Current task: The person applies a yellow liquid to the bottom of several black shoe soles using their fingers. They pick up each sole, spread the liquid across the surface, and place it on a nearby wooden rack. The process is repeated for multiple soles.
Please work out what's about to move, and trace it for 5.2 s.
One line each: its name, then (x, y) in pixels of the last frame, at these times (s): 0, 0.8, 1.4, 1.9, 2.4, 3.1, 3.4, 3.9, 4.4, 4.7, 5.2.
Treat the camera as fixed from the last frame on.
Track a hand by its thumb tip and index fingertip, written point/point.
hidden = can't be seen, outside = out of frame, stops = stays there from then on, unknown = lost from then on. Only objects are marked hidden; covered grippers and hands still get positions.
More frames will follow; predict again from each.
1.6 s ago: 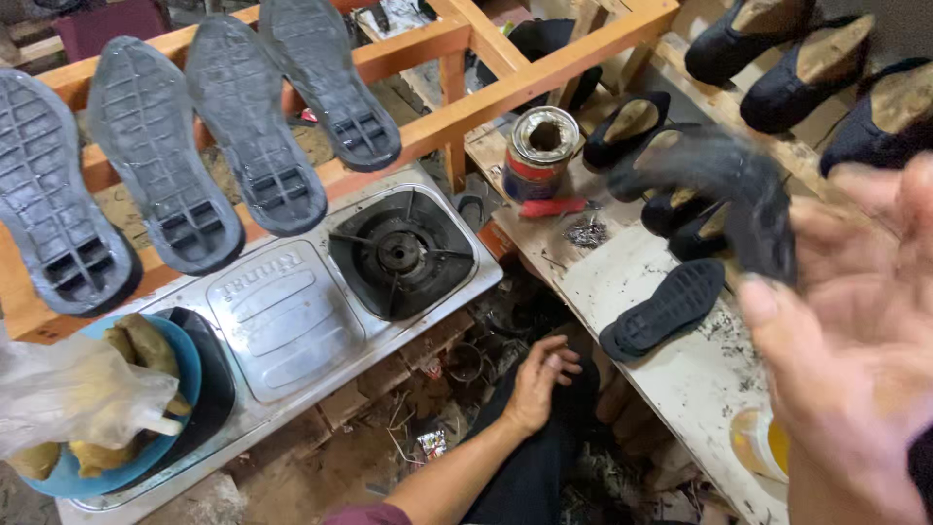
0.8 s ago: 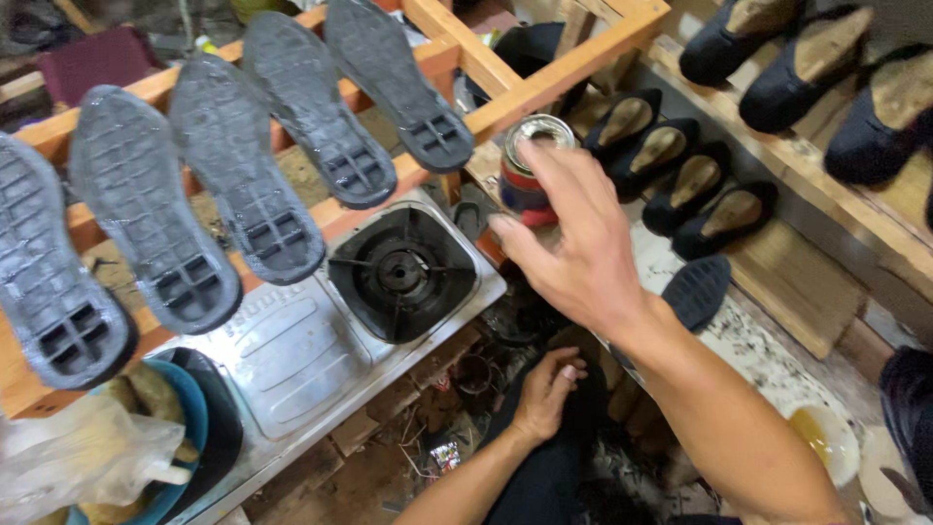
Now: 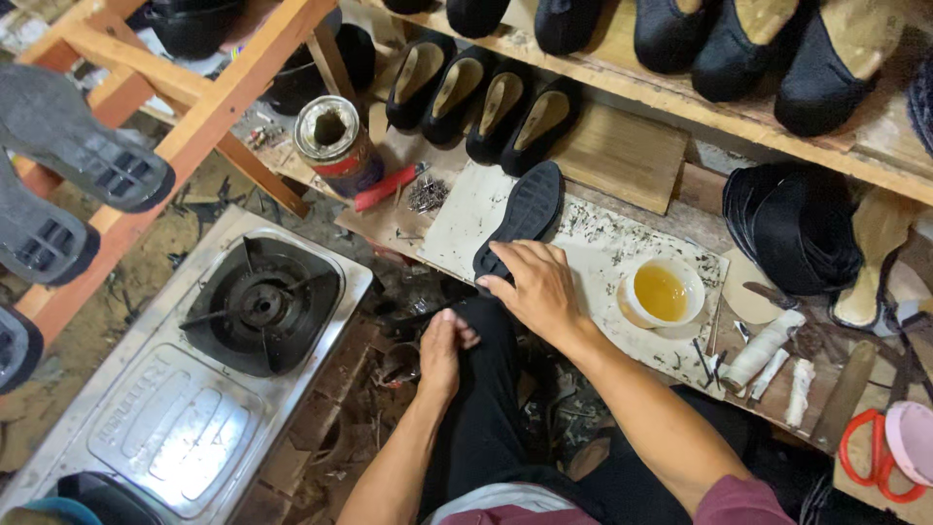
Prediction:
black shoe sole: (523, 219) (540, 321) (562, 360) (570, 373) (564, 337) (560, 338) (562, 324) (587, 333) (572, 311) (575, 311) (579, 307)
left hand: (449, 292)/(467, 306) (530, 336)/(543, 327) (552, 351)/(572, 326) (559, 369)/(579, 346) (553, 324)/(569, 305) (558, 358)/(569, 326) (556, 363)/(570, 323) (571, 368)/(600, 331) (566, 334)/(582, 295) (572, 324)/(581, 287) (581, 370)/(589, 315)
right hand: (483, 279)/(493, 245) (618, 332)/(645, 291) (617, 376)/(609, 342) (627, 358)/(605, 335) (614, 361)/(589, 355) (635, 340)/(652, 313) (650, 337)/(664, 329) (624, 359)/(600, 334) (608, 371)/(590, 365) (619, 360)/(597, 347) (628, 362)/(655, 293)

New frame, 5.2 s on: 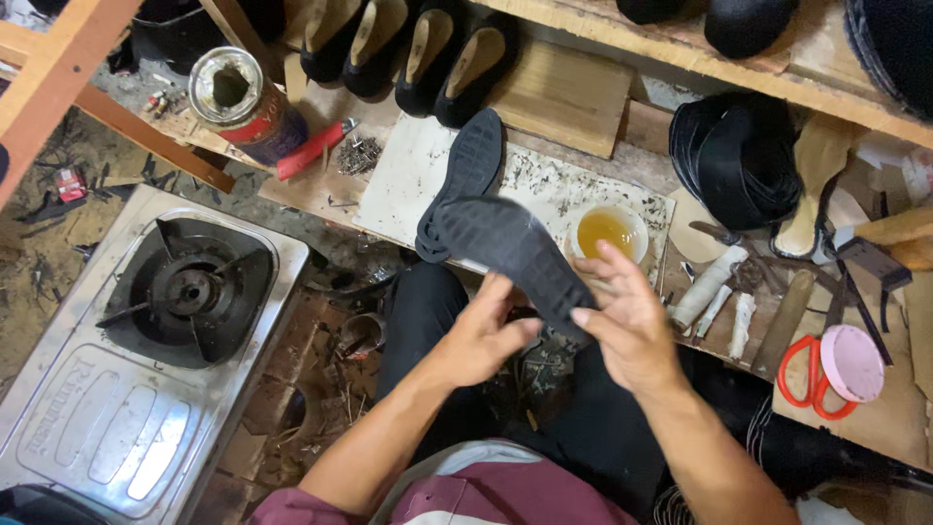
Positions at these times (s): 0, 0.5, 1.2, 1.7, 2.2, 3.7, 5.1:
black shoe sole: (522, 262) (545, 339) (513, 306) (527, 323) (516, 294) (509, 299) (513, 250)
left hand: (531, 325)/(536, 270) (535, 353)/(555, 305) (505, 309)/(512, 261) (522, 328)/(542, 270) (505, 290)/(511, 262) (503, 324)/(519, 270) (519, 281)/(509, 220)
right hand: (578, 313)/(602, 240) (587, 291)/(588, 236) (605, 274)/(615, 274) (610, 269)/(576, 249) (612, 292)/(590, 281) (594, 285)/(604, 252) (575, 318)/(545, 306)

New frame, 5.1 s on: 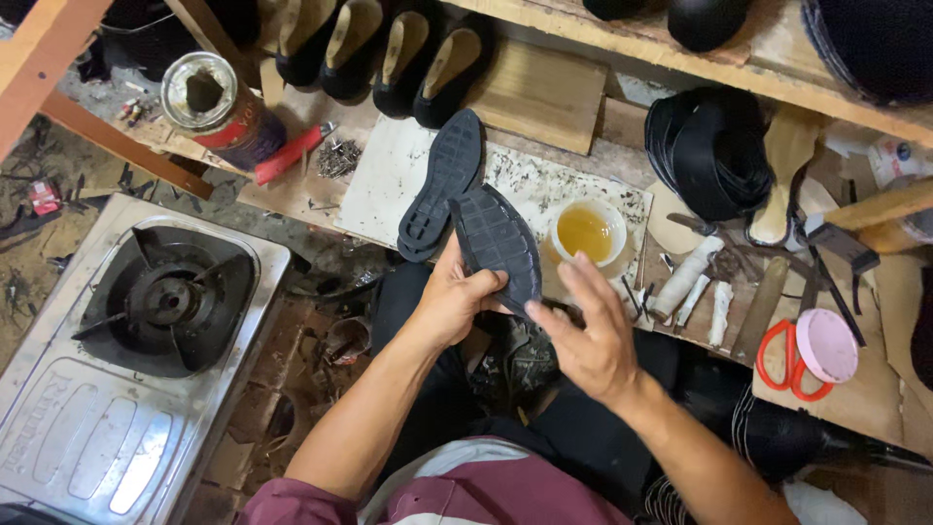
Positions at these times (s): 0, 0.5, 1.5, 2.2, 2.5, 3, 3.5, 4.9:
black shoe sole: (496, 248) (504, 296) (480, 319) (467, 318) (477, 311) (487, 274) (482, 313) (411, 253)
left hand: (502, 277)/(490, 218) (481, 330)/(497, 302) (395, 287)/(497, 263) (367, 293)/(483, 250) (381, 287)/(492, 248) (397, 240)/(491, 211) (401, 270)/(502, 241) (320, 241)/(375, 186)
right hand: (558, 312)/(527, 301) (572, 305)/(582, 230) (494, 361)/(489, 325) (582, 268)/(595, 258) (572, 285)/(552, 261) (480, 342)/(474, 301) (499, 309)/(497, 268) (433, 362)/(432, 309)

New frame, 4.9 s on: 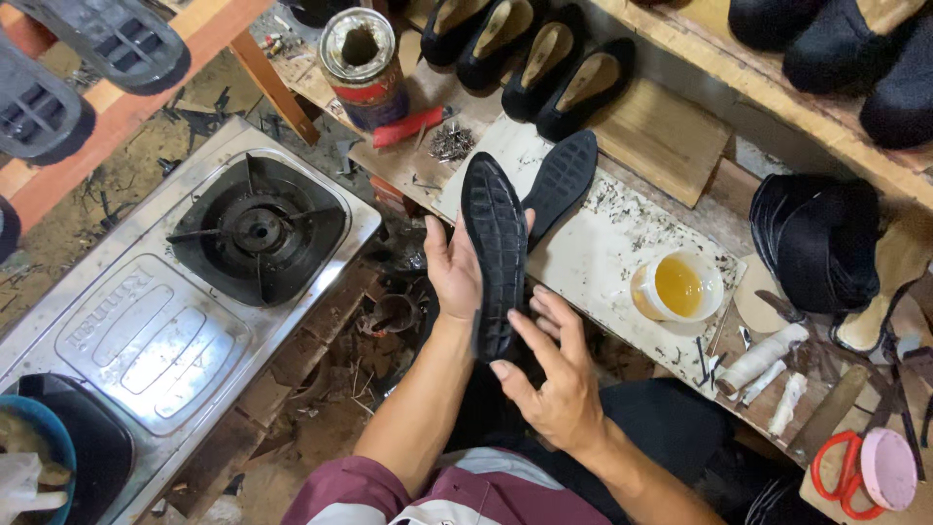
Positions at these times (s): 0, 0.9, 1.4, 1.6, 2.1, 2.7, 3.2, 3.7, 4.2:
black shoe sole: (496, 254) outside outside outside outside outside hidden hidden hidden
black shoe sole: (558, 181) (558, 181) (558, 181) (558, 181) (550, 190) (509, 278) (516, 318) (552, 340) (561, 336)
left hand: (423, 216)/(487, 180) (469, 272)/(488, 260) (461, 267)/(477, 257) (463, 270)/(479, 262) (466, 272)/(484, 265) (509, 287)/(521, 283) (524, 315)/(532, 312) (560, 326)/(575, 309) (563, 326)/(582, 311)
right hand: (497, 366)/(513, 314) (458, 67)/outside (203, 23)/outside (342, 81)/outside (503, 256)/(516, 216) (566, 352)/(578, 321) (654, 328)/(671, 319) (610, 357)/(600, 331) (616, 369)/(597, 347)

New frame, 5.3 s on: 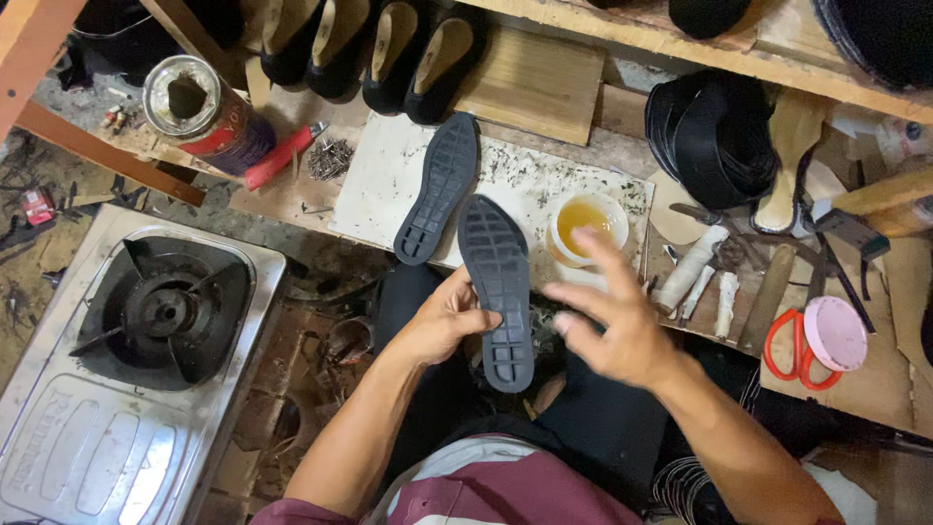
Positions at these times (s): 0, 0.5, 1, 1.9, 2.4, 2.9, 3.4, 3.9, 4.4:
black shoe sole: (497, 292) (495, 276) (490, 268) (494, 262) (518, 308) (503, 309) (519, 326) (505, 292) (499, 300)
left hand: (497, 321)/(510, 266) (499, 302)/(511, 260) (487, 306)/(501, 242) (491, 315)/(507, 271) (516, 328)/(528, 289) (499, 313)/(510, 278) (514, 327)/(534, 279) (491, 302)/(496, 264) (491, 325)/(506, 271)
right hand: (563, 323)/(553, 300) (564, 334)/(537, 335) (552, 328)/(529, 332) (575, 292)/(589, 221) (553, 277)/(556, 231) (585, 269)/(598, 268) (587, 275)/(557, 251) (591, 286)/(571, 274) (549, 319)/(524, 297)

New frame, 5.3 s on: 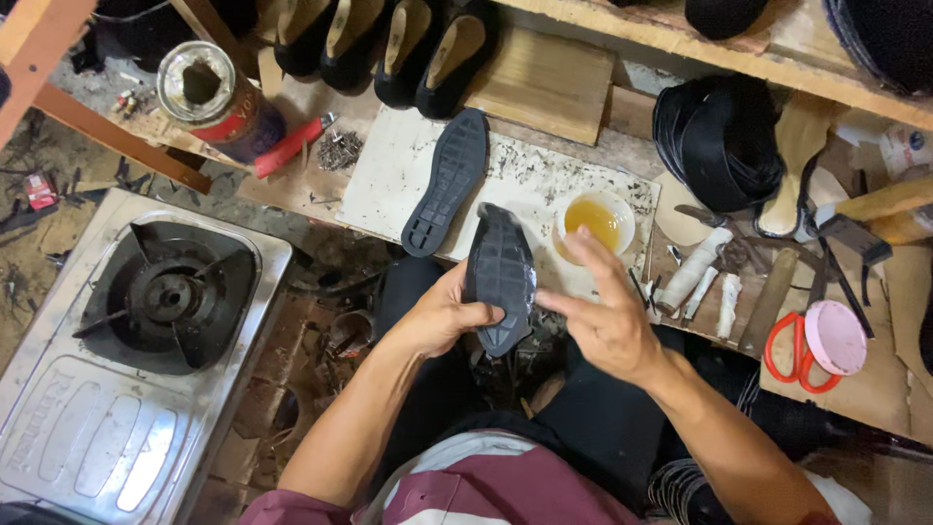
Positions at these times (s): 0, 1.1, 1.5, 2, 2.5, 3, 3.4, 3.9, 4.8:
black shoe sole: (500, 279) (508, 244) (509, 280) (474, 331) (498, 325) (490, 319) (482, 313) (498, 296) (470, 245)
left hand: (498, 316)/(514, 268) (525, 263)/(517, 221) (497, 316)/(517, 280) (427, 294)/(504, 279) (419, 277)/(513, 253) (412, 271)/(507, 248) (388, 273)/(497, 239) (403, 254)/(515, 224) (384, 212)/(466, 171)
right hand: (569, 305)/(535, 291) (553, 312)/(521, 309) (580, 297)/(593, 223) (568, 260)/(587, 221) (583, 281)/(574, 268) (504, 358)/(496, 319) (590, 266)/(603, 252) (534, 313)/(515, 277) (473, 367)/(467, 325)

